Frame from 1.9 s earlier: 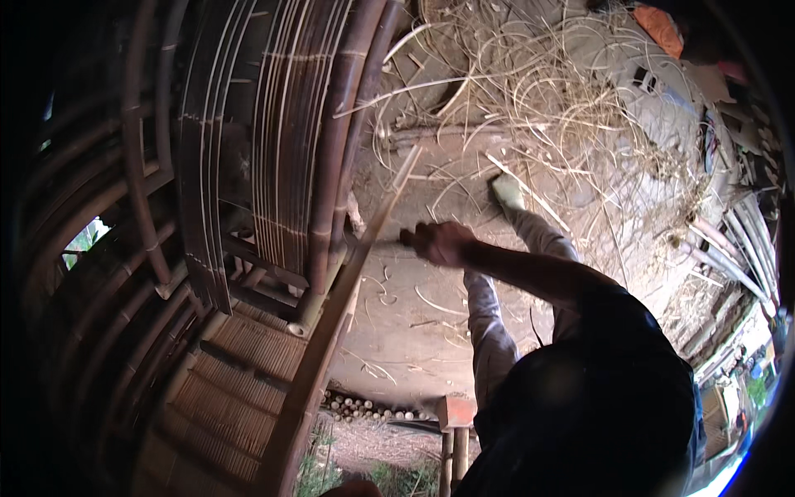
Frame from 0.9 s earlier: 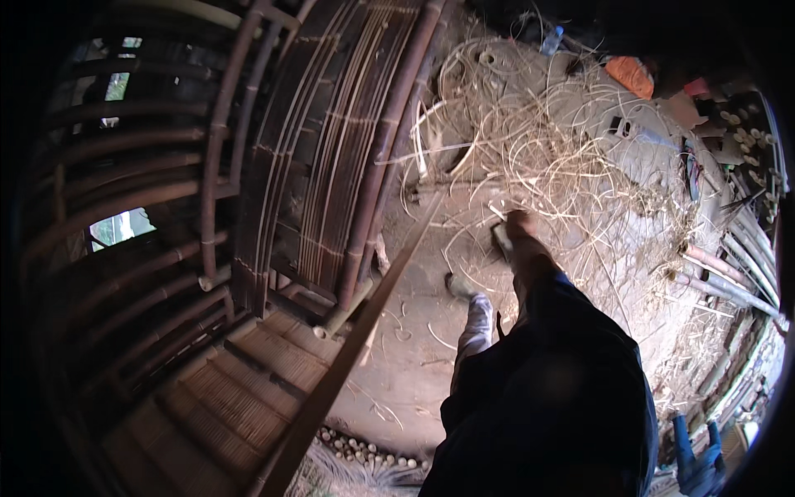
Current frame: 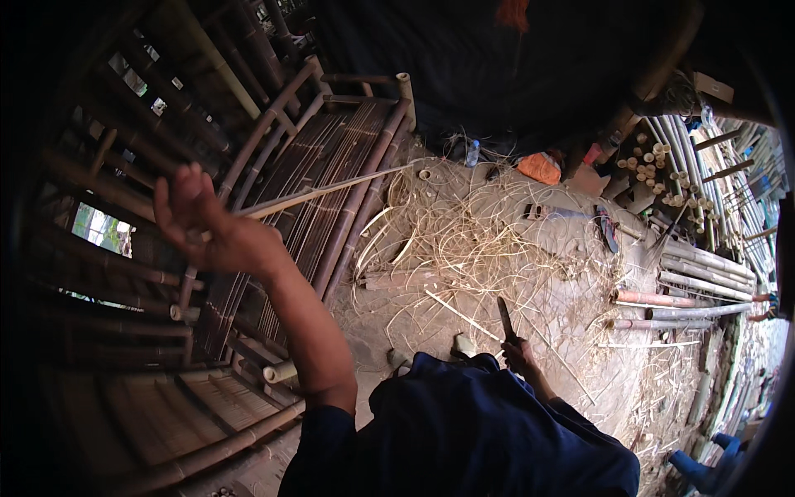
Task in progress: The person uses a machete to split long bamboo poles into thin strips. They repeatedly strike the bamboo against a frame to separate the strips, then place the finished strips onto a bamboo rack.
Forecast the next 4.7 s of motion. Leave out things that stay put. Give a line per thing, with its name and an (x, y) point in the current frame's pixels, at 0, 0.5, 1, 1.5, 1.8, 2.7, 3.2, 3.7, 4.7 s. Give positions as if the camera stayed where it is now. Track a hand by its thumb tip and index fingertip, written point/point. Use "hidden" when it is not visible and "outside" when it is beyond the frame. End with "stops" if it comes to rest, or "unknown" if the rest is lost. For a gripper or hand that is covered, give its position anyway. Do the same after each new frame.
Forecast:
machete: (507, 323) (522, 281) (471, 211) (437, 183) (469, 262) (577, 116) (582, 123) (605, 147) (494, 168)
long bamboo strip: (298, 199) (445, 247) (511, 250) (479, 266) (445, 269) (533, 110) (544, 114) hidden hidden
left hand: (190, 184)/(169, 186) (283, 340)/(247, 269) (502, 245)/(226, 127) (467, 236)/(141, 196) (381, 283)/(128, 245) (532, 65)/(527, 69) (540, 67)/(538, 75) unknown
right hand: (503, 343)/(506, 345) (522, 307)/(525, 307) (498, 273)/(503, 234) (481, 264)/(489, 215) (461, 267)/(462, 251) (576, 233)/(624, 150) (582, 243)/(627, 160) (603, 225)/(619, 158) (502, 185)/(494, 148)

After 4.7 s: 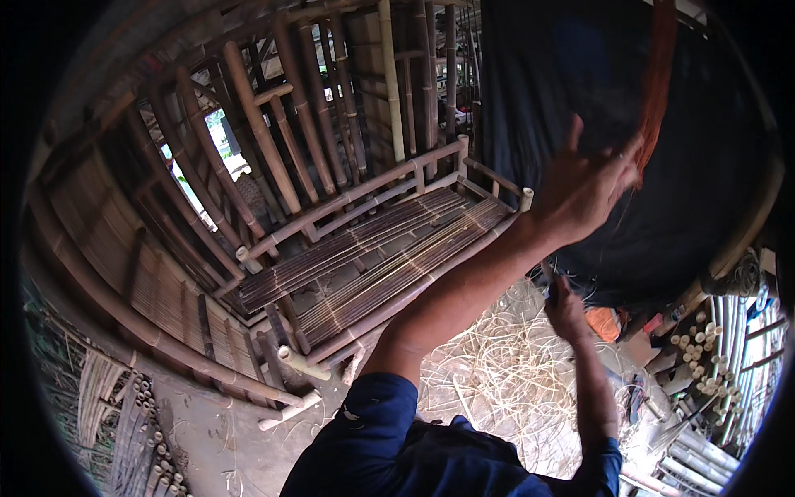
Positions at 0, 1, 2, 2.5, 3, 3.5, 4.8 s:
machete: (550, 281) (471, 237) (479, 289) (469, 291) (478, 298) (474, 302) (477, 365)
long bamboo strip: hidden (476, 155) (458, 180) (478, 188) (506, 202) (491, 171) (361, 235)
long bamboo strip: hidden (462, 176) (434, 166) (431, 190) (488, 174) (455, 191) (363, 228)
left hand: (621, 182)/(625, 136) (485, 110)/(474, 107) (502, 159)/(466, 129) (490, 238)/(484, 241) (515, 177)/(507, 181) (492, 107)/(474, 107) (270, 186)/(267, 193)
right hand: (551, 295)/(556, 266) (479, 257)/(483, 238) (483, 301)/(484, 298) (480, 309)/(482, 307) (488, 312)/(488, 309) (481, 310)/(481, 311) (481, 377)/(485, 383)

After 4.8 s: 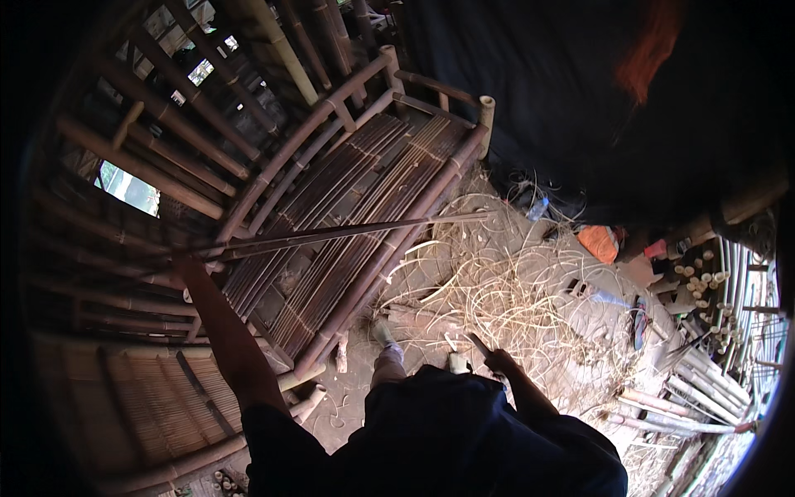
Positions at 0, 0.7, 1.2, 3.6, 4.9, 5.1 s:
machete: (481, 347) (441, 319) (420, 266) (467, 284) (417, 325) (448, 303)
long bamboo strip: (304, 236) (279, 235) (282, 279) (437, 314) (429, 288) (425, 306)
long bamboo strip: (298, 242) (248, 206) (348, 283) stops
left hand: (175, 241)/(178, 245) (229, 247)/(238, 247) (239, 316)/(249, 309) (343, 388)/(349, 376) (432, 330)/(426, 309) (436, 343)/(426, 325)
right hand: (486, 362)/(491, 366) (447, 336)/(452, 340) (415, 294)/(422, 297) (453, 304)/(443, 304) (445, 333)/(458, 320) (452, 322)/(470, 320)

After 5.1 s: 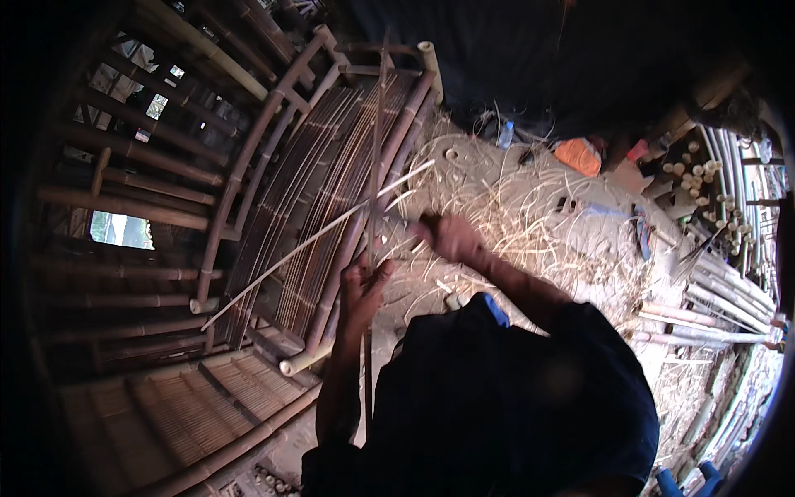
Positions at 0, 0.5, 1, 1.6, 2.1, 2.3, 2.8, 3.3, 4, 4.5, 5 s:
machete: (400, 225) (415, 126) (403, 133) (432, 203) (377, 236) (354, 253) (431, 93) (508, 25) (367, 166) (514, 33) (345, 231)
long bamboo strip: (373, 230) (380, 217) (374, 253) (363, 264) (362, 228) (352, 215) (387, 215) (394, 182) (359, 194) (357, 198) (348, 204)
left hand: (391, 263)/(382, 250) (383, 333)/(372, 301) (371, 382)/(363, 357) (377, 299)/(363, 273) (394, 275)/(374, 248) (376, 269)/(367, 248) (374, 364)/(359, 323) (360, 351)/(356, 341) (372, 264)/(368, 246) (349, 385)/(348, 374) (374, 248)/(347, 212)
right hand: (407, 242)/(429, 238) (432, 145)/(453, 146) (437, 139)/(461, 140) (427, 207)/(433, 203) (396, 250)/(413, 245) (382, 268)/(395, 251) (447, 114)/(461, 129) (515, 39)/(522, 64) (395, 180)/(416, 182) (520, 57)/(532, 84) (381, 233)/(397, 221)

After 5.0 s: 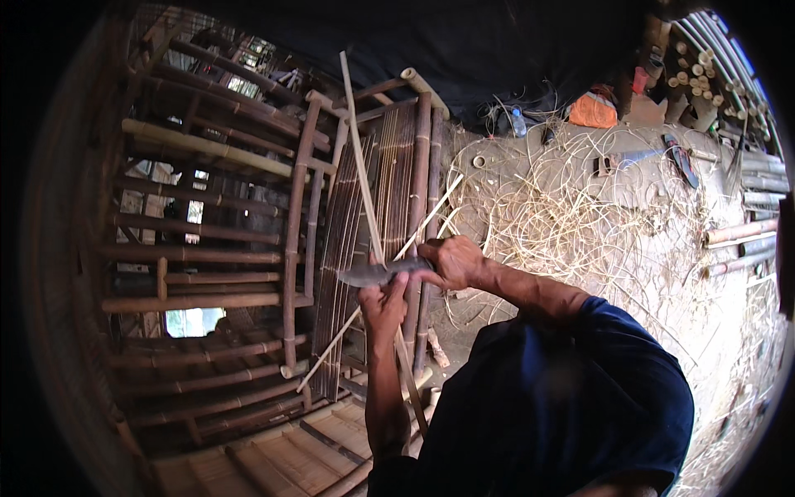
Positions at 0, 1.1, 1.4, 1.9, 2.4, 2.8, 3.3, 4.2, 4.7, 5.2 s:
machete: (385, 271) (453, 49) (462, 164) (423, 198) (413, 224) (413, 258) (443, 95) (409, 171) (411, 173) (470, 259)
long bamboo strip: (376, 248) (412, 243) (272, 250) (403, 265) (407, 245) (410, 243) (429, 238) (409, 252) (417, 271) (446, 270)
left hand: (408, 279)/(380, 255) (428, 384)/(425, 371) (351, 376)/(334, 361) (402, 331)/(400, 314) (423, 278)/(424, 265) (432, 316)/(422, 293) (437, 384)/(430, 366) (417, 300)/(421, 289) (426, 356)/(420, 339) (447, 313)/(461, 315)
right hand: (415, 264)/(430, 248) (463, 67)/(489, 90) (452, 178)/(467, 197) (407, 221)/(410, 230) (427, 241)/(449, 228) (440, 234)/(467, 231) (457, 105)/(475, 123) (428, 204)/(450, 192) (435, 179)/(458, 169) (463, 270)/(469, 282)

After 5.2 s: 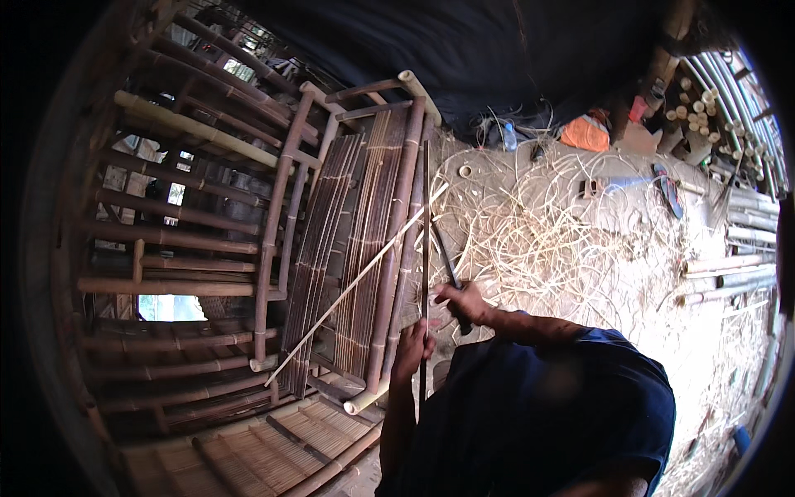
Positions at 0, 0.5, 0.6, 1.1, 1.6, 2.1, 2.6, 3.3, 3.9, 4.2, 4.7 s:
machete: (450, 271) (424, 128) (434, 155) (430, 221) (428, 220) (433, 159) (412, 194) (478, 156) (467, 152) (428, 216) (422, 240)
long bamboo strip: (425, 280) (425, 254) (428, 260) (417, 259) (403, 248) (420, 232) (384, 253) (393, 258) (439, 254) (413, 245) (415, 261)
left hand: (423, 323)/(436, 325) (422, 361)/(423, 367) (421, 341)/(423, 345) (433, 307)/(423, 291) (410, 363)/(396, 335) (399, 355)/(395, 337) (389, 309)/(390, 297) (389, 367)/(392, 357) (405, 398)/(407, 395) (409, 312)/(414, 320) (402, 346)/(403, 348)
right hand: (442, 281)/(447, 294) (429, 149)/(452, 169) (440, 168)/(464, 188) (448, 241)/(465, 248) (441, 217)/(463, 219) (421, 174)/(424, 188) (413, 210)/(433, 208) (469, 158)/(475, 141) (455, 154)/(456, 166) (443, 222)/(458, 205) (437, 230)/(464, 231)

